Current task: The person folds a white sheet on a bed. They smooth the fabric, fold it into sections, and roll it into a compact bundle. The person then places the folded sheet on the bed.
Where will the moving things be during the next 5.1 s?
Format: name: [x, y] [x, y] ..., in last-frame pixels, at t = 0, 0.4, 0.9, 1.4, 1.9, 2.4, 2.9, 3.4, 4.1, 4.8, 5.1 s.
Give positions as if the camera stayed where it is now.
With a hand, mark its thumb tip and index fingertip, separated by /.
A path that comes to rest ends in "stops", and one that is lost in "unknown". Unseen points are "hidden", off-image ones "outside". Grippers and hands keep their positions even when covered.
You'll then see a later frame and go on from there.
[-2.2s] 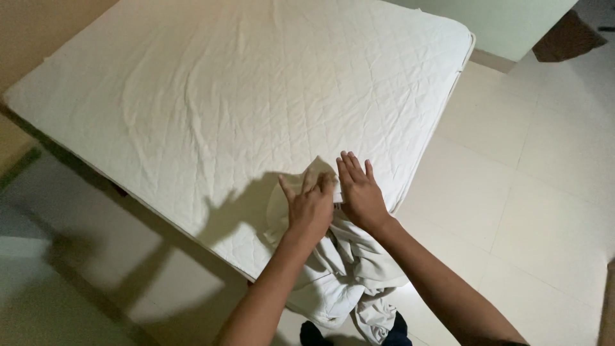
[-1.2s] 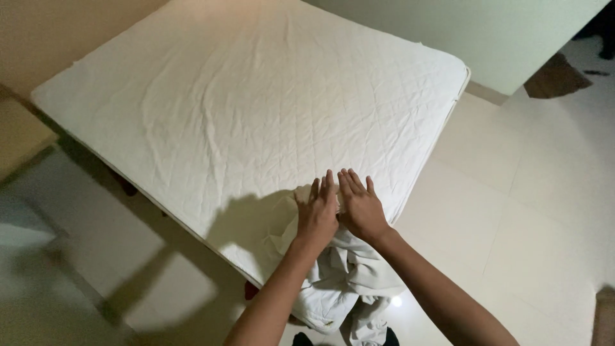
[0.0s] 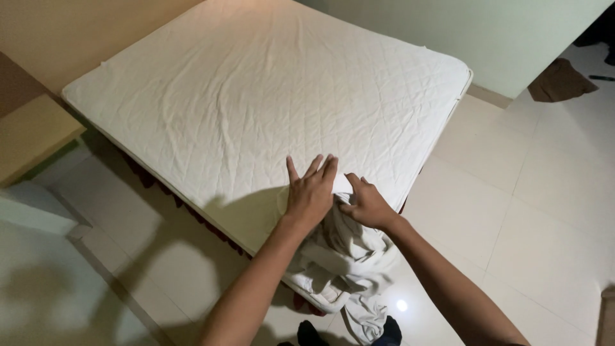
white fitted sheet: [348, 250] [334, 251] [334, 261] [333, 259] [326, 257] [331, 257] [327, 259] [341, 267] [327, 265] [317, 259] [315, 250]
left hand: [326, 187]/[333, 158] [286, 196]/[289, 170] [322, 210]/[321, 178] [319, 221]/[308, 179] [288, 191]/[290, 162] [320, 222]/[301, 188] [347, 229]/[330, 217] [353, 228]/[340, 227] [267, 228]/[246, 205] [252, 221]/[243, 188] [232, 226]/[202, 201]
right hand: [346, 207]/[346, 175] [358, 206]/[358, 197] [342, 199]/[328, 185] [337, 204]/[331, 188] [340, 196]/[337, 185] [336, 193]/[327, 177] [328, 193]/[322, 186] [335, 183]/[323, 191] [303, 209]/[296, 204] [242, 233]/[231, 213] [252, 193]/[238, 175]

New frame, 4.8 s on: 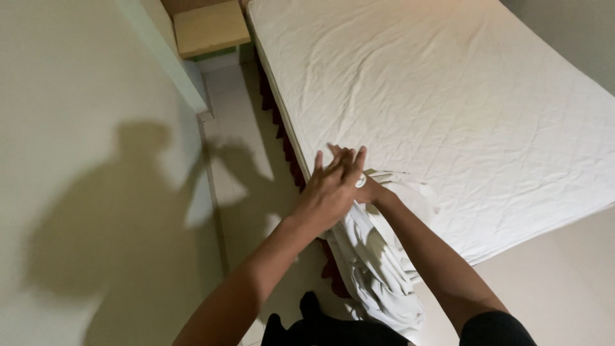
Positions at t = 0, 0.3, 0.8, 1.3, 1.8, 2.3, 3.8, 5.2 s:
white fitted sheet: [377, 245] [378, 237] [381, 215] [375, 159] [370, 103] [339, 56] outside outside
left hand: [347, 177]/[358, 144] [325, 172]/[315, 138] [329, 152]/[322, 118] [329, 97]/[327, 70] [330, 51]/[326, 24] [314, 10]/outside outside outside
right hand: [325, 184]/[324, 163] [351, 157]/[349, 135] [367, 146]/[369, 110] [368, 105]/[371, 68] [368, 59]/[379, 25] [349, 10]/outside outside outside

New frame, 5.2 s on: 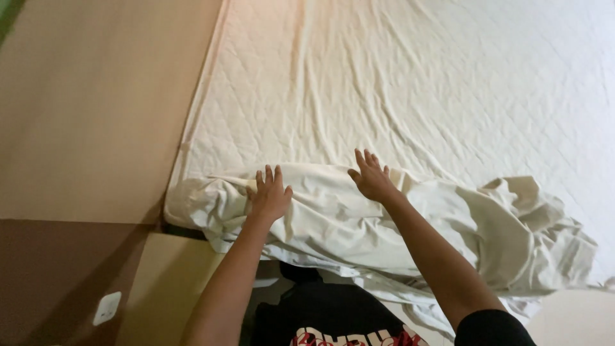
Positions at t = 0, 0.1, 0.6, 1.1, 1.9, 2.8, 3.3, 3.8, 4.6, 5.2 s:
white fitted sheet: [384, 231] [384, 231] [384, 231] [345, 214] [355, 205] [361, 228] [364, 229] [366, 224] [365, 204] [367, 212]
left hand: [290, 188]/[276, 166] [291, 186]/[277, 165] [310, 179]/[301, 158] [333, 177]/[329, 157] [335, 161]/[334, 157] [350, 194]/[351, 182] [350, 205]/[355, 192] [367, 181]/[364, 167] [366, 141]/[371, 121] [360, 173]/[359, 157]
right hand: [349, 172]/[357, 150] [353, 170]/[362, 149] [353, 174]/[362, 153] [357, 180]/[372, 163] [380, 167]/[381, 161] [388, 205]/[388, 189] [384, 217]/[388, 191] [393, 184]/[398, 171] [395, 138]/[400, 125] [383, 176]/[385, 167]

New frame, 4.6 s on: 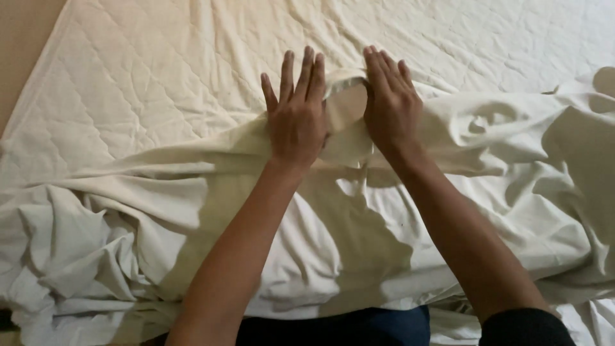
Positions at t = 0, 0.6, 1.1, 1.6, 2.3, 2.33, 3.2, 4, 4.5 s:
white fitted sheet: [351, 207] [355, 218] [357, 214] [362, 211] [358, 219] [358, 219] [362, 204] [352, 208] [350, 207]
left hand: [319, 100]/[316, 61] [326, 159]/[318, 136] [349, 148]/[337, 97] [348, 112]/[340, 84] [314, 162]/[318, 127] [320, 163]/[324, 123] [323, 88]/[311, 62] [332, 171]/[333, 151] [357, 161]/[353, 112]
right hand: [365, 81]/[367, 53] [362, 154]/[362, 141] [387, 138]/[389, 120] [394, 122]/[396, 91] [377, 161]/[397, 134] [377, 162]/[393, 138] [363, 109]/[367, 79] [371, 157]/[378, 123] [369, 167]/[373, 134]

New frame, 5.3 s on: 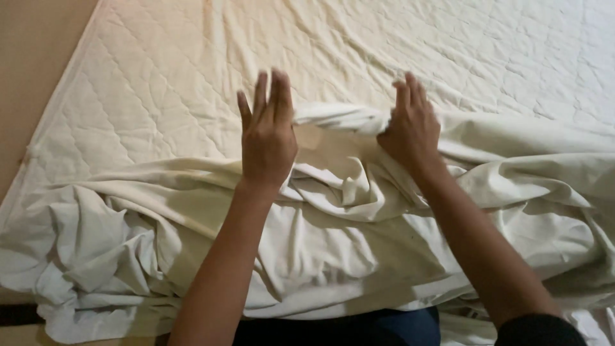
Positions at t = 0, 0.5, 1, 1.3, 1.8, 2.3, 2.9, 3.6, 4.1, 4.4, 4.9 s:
white fitted sheet: [351, 216] [356, 240] [360, 231] [360, 229] [362, 235] [367, 232] [366, 228] [355, 230] [351, 230] [351, 229] [356, 234]
left hand: [284, 114]/[282, 74] [348, 174]/[335, 108] [352, 152]/[353, 145] [310, 109]/[315, 83] [359, 157]/[340, 101] [348, 141]/[344, 116] [334, 124]/[330, 94] [338, 132]/[329, 106] [339, 128]/[329, 103] [333, 134]/[323, 108] [332, 123]/[319, 89]
right hand: [386, 122]/[395, 80] [376, 186]/[382, 169] [380, 118]/[389, 76] [353, 144]/[361, 108] [374, 154]/[382, 124] [381, 144]/[390, 105] [359, 126]/[380, 90] [364, 126]/[372, 96] [365, 123]/[371, 97] [359, 123]/[365, 95] [370, 109]/[378, 69]

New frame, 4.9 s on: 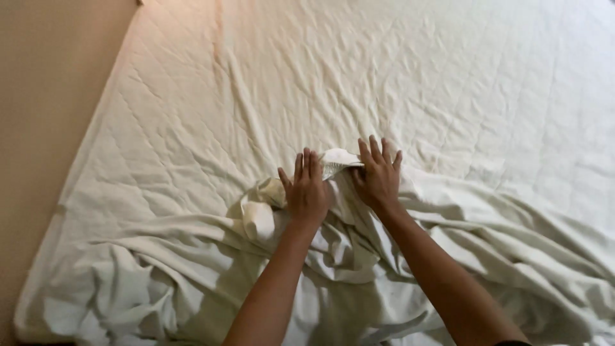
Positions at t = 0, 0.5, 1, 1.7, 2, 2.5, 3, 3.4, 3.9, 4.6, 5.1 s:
white fitted sheet: [336, 269] [319, 259] [288, 240] [268, 206] [258, 163] [245, 146] [252, 232] stops
left hand: [321, 178]/[312, 152] [285, 138]/[274, 108] [256, 87]/[240, 48] [219, 71]/[202, 43] [186, 64]/[173, 44] [165, 55]/[153, 35] [199, 107]/[181, 80] [219, 101]/[205, 74] [248, 131]/[238, 100] [259, 243]/[261, 199] [270, 284]/[278, 241]
right hand: [353, 168]/[359, 139] [328, 144]/[334, 113] [279, 117]/[301, 64] [314, 79]/[316, 53] [292, 10]/outside [246, 6]/outside [248, 94]/[248, 59] [264, 89]/[270, 52] [307, 123]/[325, 83] [328, 271]/[364, 235] outside/[410, 318]

